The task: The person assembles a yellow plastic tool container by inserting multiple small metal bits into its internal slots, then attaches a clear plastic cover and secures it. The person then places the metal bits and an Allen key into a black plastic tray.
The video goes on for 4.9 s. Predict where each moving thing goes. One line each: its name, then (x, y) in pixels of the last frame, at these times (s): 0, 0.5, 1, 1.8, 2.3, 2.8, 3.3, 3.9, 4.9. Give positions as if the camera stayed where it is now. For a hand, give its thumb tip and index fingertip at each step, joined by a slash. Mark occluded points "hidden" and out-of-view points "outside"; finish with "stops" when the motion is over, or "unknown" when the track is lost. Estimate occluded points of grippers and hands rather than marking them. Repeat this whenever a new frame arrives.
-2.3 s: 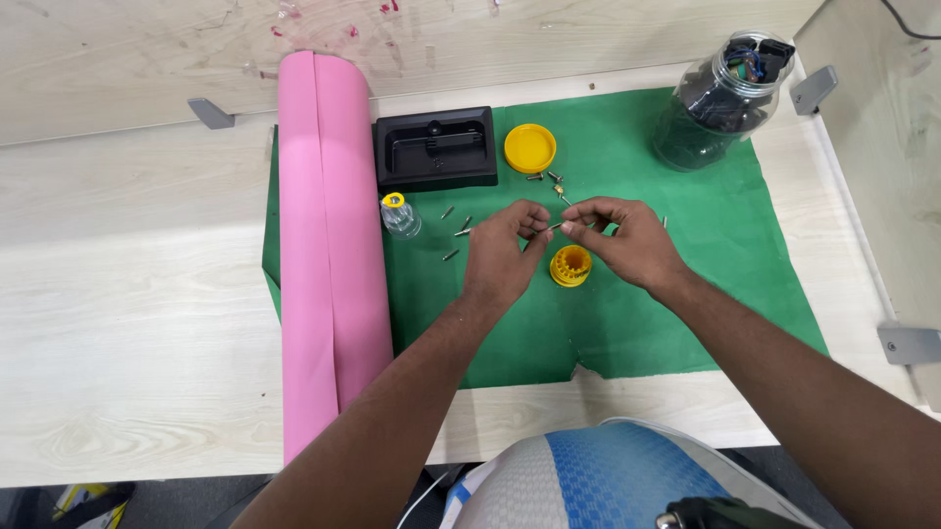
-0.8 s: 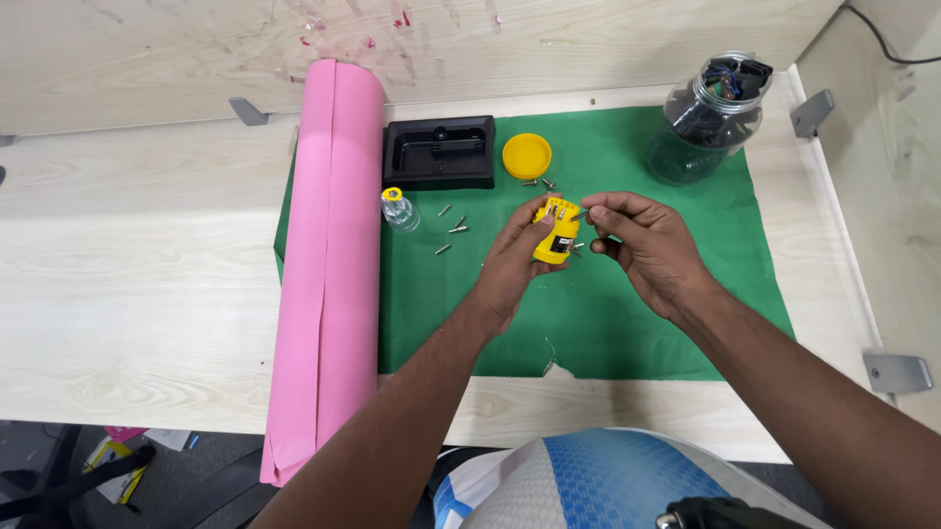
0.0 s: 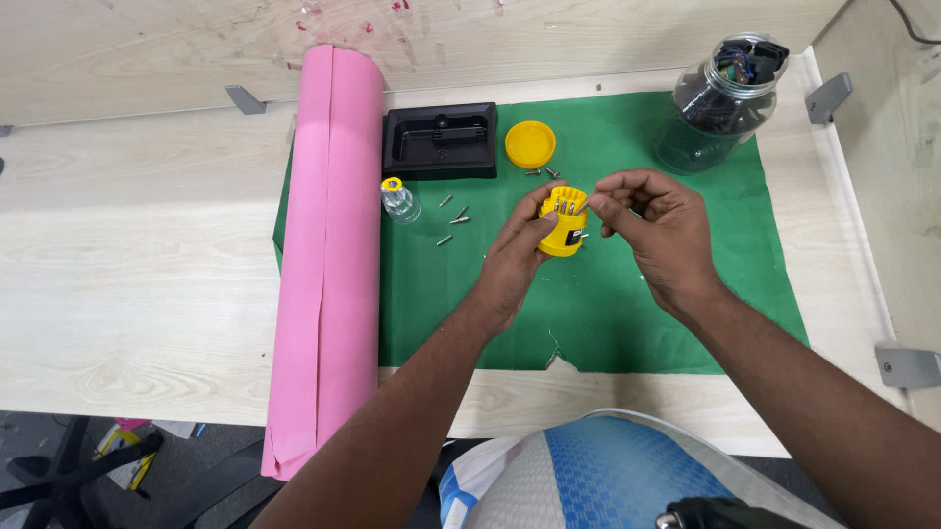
yellow plastic bit holder: (563, 222) (562, 222) (565, 229) (581, 234) (577, 250) (562, 265) (564, 268) (564, 268) (565, 260)
small metal screwdriver bit: hidden hidden hidden hidden hidden hidden (543, 243) (582, 233) (616, 236)
left hand: (549, 213)/(564, 186) (551, 214)/(564, 188) (534, 217)/(554, 192) (587, 243)/(572, 207) (478, 268)/(470, 253) (476, 273)/(472, 270) (537, 251)/(536, 240) (576, 238)/(563, 198) (575, 279)/(553, 244)
right hand: (596, 203)/(598, 188) (591, 212)/(586, 205) (585, 245)/(586, 199) (578, 258)/(585, 215) (586, 260)/(579, 241) (562, 288)/(573, 248) (573, 253)/(569, 230) (599, 242)/(587, 238) (621, 238)/(613, 226)

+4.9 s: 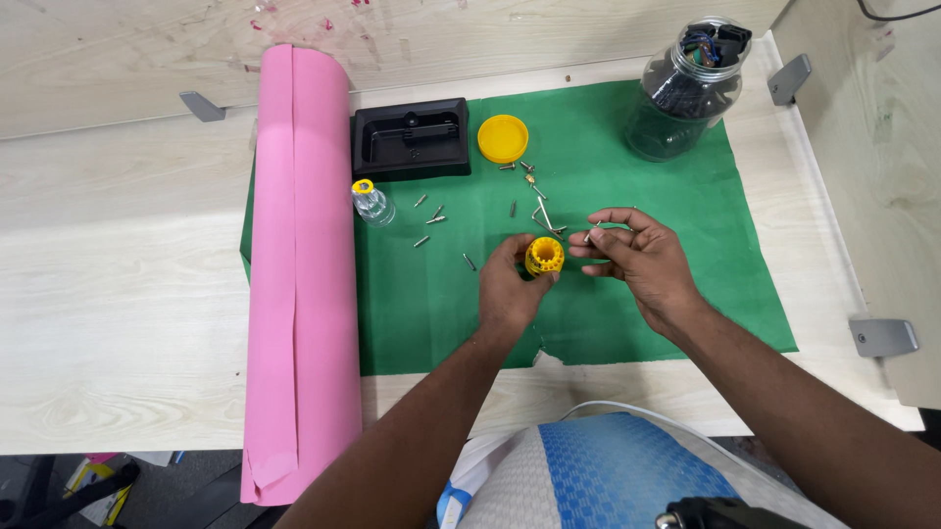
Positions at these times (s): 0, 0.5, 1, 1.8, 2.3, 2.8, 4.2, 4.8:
small metal screwdriver bit: (593, 231) (581, 213) (580, 212) (579, 216) (571, 215) hidden hidden hidden
small metal screwdriver bit: (469, 262) hidden hidden hidden hidden hidden (512, 239) (568, 232)
left hand: (555, 276)/(531, 241) (569, 260)/(540, 222) (581, 261)/(549, 225) (583, 253)/(551, 219) (574, 249)/(544, 216) (559, 248)/(536, 219) (509, 246)/(508, 247) (529, 237)/(527, 209)
right hand: (598, 232)/(590, 221) (591, 216)/(585, 199) (593, 210)/(592, 195) (586, 214)/(586, 200) (583, 217)/(578, 204) (584, 235)/(578, 188) (571, 248)/(568, 233) (586, 229)/(576, 234)

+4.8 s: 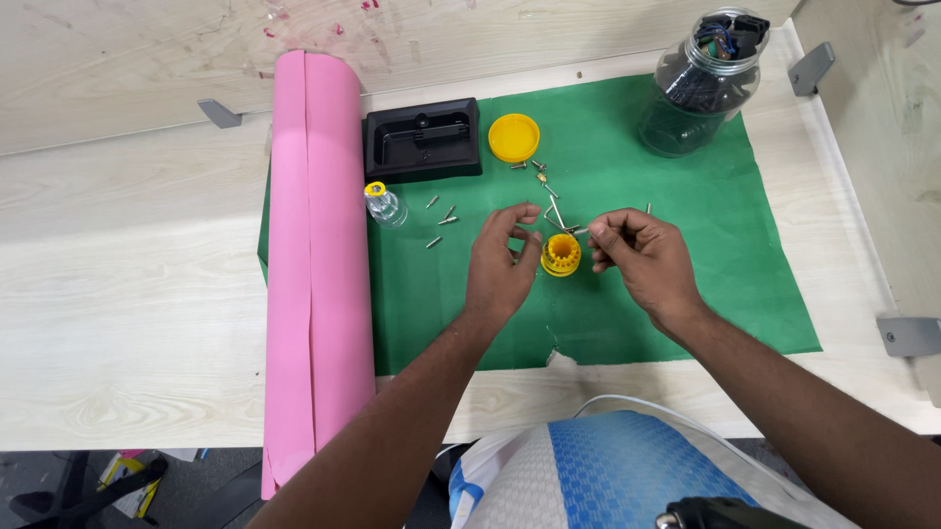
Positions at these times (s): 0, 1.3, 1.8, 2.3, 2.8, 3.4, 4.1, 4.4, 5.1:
yellow plastic bit holder: (562, 254) (559, 227) (559, 232) (557, 233) (559, 227) (577, 255) (580, 265) stops
small metal screwdriver bit: (432, 242) (432, 242) (432, 242) (432, 242) (432, 242) (432, 242) hidden hidden (600, 240)
left hand: (539, 237)/(537, 208) (579, 247)/(551, 200) (578, 253)/(554, 205) (576, 251)/(549, 207) (580, 241)/(551, 203) (557, 258)/(545, 233) (460, 260)/(460, 255) (551, 242)/(548, 238) (590, 246)/(592, 232)
right hand: (597, 229)/(588, 233) (598, 226)/(590, 220) (589, 233)/(585, 223) (585, 225)/(583, 224) (593, 230)/(580, 214) (576, 282)/(577, 238) (580, 294)/(593, 238) (606, 265)/(604, 243) (616, 241)/(603, 247)

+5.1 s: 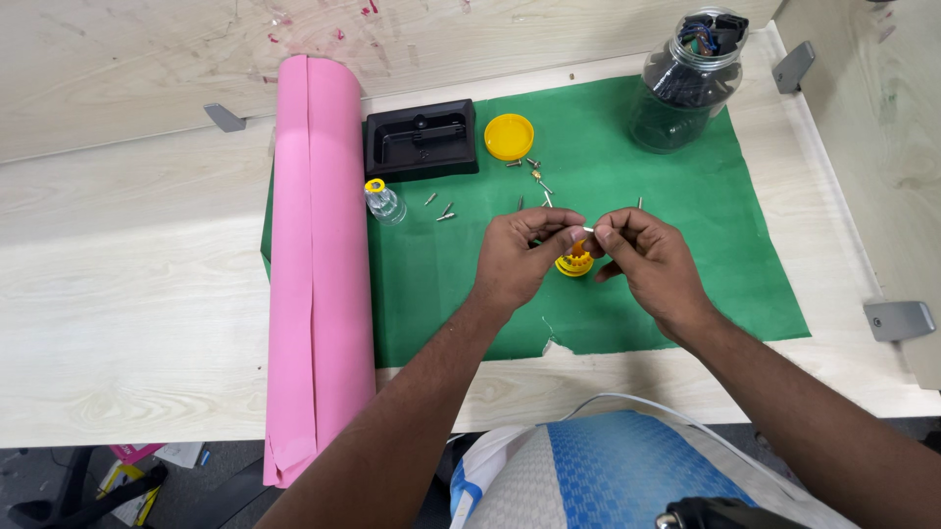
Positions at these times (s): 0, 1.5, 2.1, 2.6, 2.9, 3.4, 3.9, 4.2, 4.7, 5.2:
yellow plastic bit holder: (575, 259) (572, 231) (568, 239) (568, 234) (569, 232) (567, 229) (572, 226) (580, 232) (582, 231) (575, 246)
left hand: (578, 235)/(580, 221) (585, 246)/(564, 211) (585, 254)/(559, 214) (590, 252)/(562, 214) (589, 251)/(560, 212) (586, 245)/(560, 207) (582, 231)/(557, 201) (569, 240)/(566, 208) (565, 241)/(569, 202) (564, 263)/(556, 228)
right hand: (603, 229)/(592, 236) (600, 240)/(596, 230) (608, 234)/(608, 208) (598, 230)/(595, 223) (601, 230)/(598, 220) (598, 231)/(587, 218) (593, 248)/(597, 196) (580, 257)/(584, 214) (568, 259)/(600, 217) (568, 276)/(561, 236)

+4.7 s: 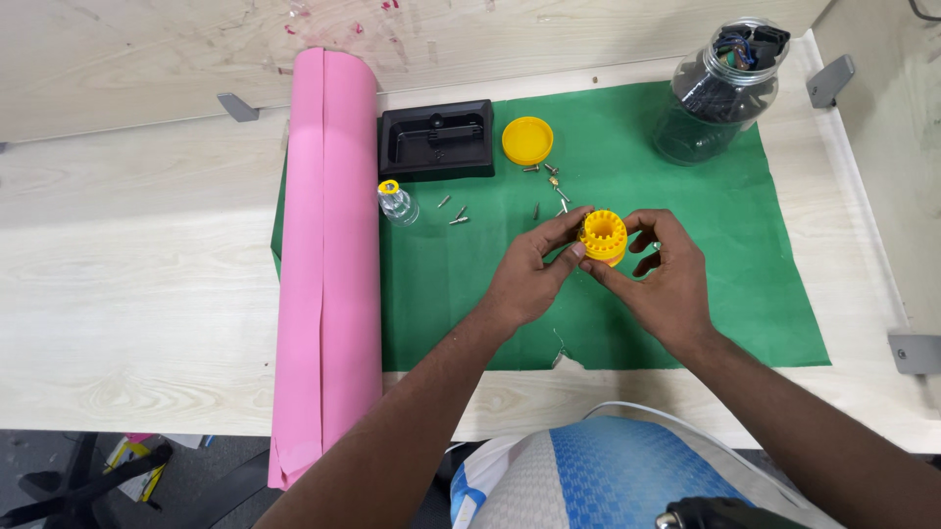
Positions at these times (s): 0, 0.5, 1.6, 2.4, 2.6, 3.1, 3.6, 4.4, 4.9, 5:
yellow plastic bit holder: (603, 238) (595, 255) (556, 266) stops
small metal screwdriver bit: (459, 220) (459, 220) (459, 220) (463, 228) (467, 243) (506, 261) (528, 278) (556, 253) (571, 238) (581, 232)
left hand: (585, 248)/(591, 207) (585, 272)/(578, 236) (479, 254)/(481, 234) (461, 238)/(458, 235) (466, 249)/(461, 249) (503, 267)/(503, 259) (523, 266)/(522, 281) (554, 265)/(550, 230) (552, 245)/(542, 204) (551, 236)/(533, 201)
right hand: (588, 267)/(623, 225) (587, 285)/(581, 243) (544, 292)/(568, 248) (549, 303)/(562, 239) (556, 291)/(565, 239) (547, 276)/(548, 246) (535, 290)/(531, 281) (574, 236)/(572, 221) (589, 221)/(590, 210) (598, 218)/(595, 212)

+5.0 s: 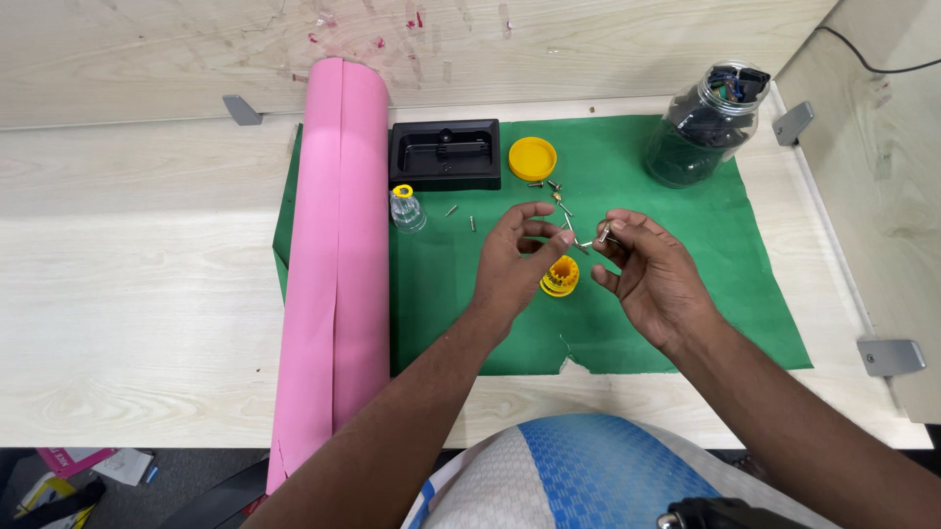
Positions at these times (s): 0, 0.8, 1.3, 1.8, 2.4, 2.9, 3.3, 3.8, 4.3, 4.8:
yellow plastic bit holder: (559, 276) (568, 260) (572, 239) (571, 236) (570, 237) (566, 238) (565, 230) stops
small metal screwdriver bit: (604, 235) (600, 230) (603, 223) (606, 224) (599, 230) (594, 232) (592, 225) (584, 223) (587, 219) (584, 227)
left hand: (573, 240)/(552, 210) (585, 278)/(566, 233) (600, 260)/(569, 208) (603, 262)/(566, 207) (595, 261)/(565, 209) (595, 260)/(561, 212) (595, 249)/(559, 200) stops
right hand: (618, 224)/(614, 220) (612, 229)/(608, 219) (602, 231)/(594, 214) (605, 232)/(604, 215) (603, 232)/(603, 221) (602, 237)/(600, 228) (602, 232)/(599, 223) (590, 226)/(589, 218) (594, 221)/(588, 217) (591, 230)/(591, 221)

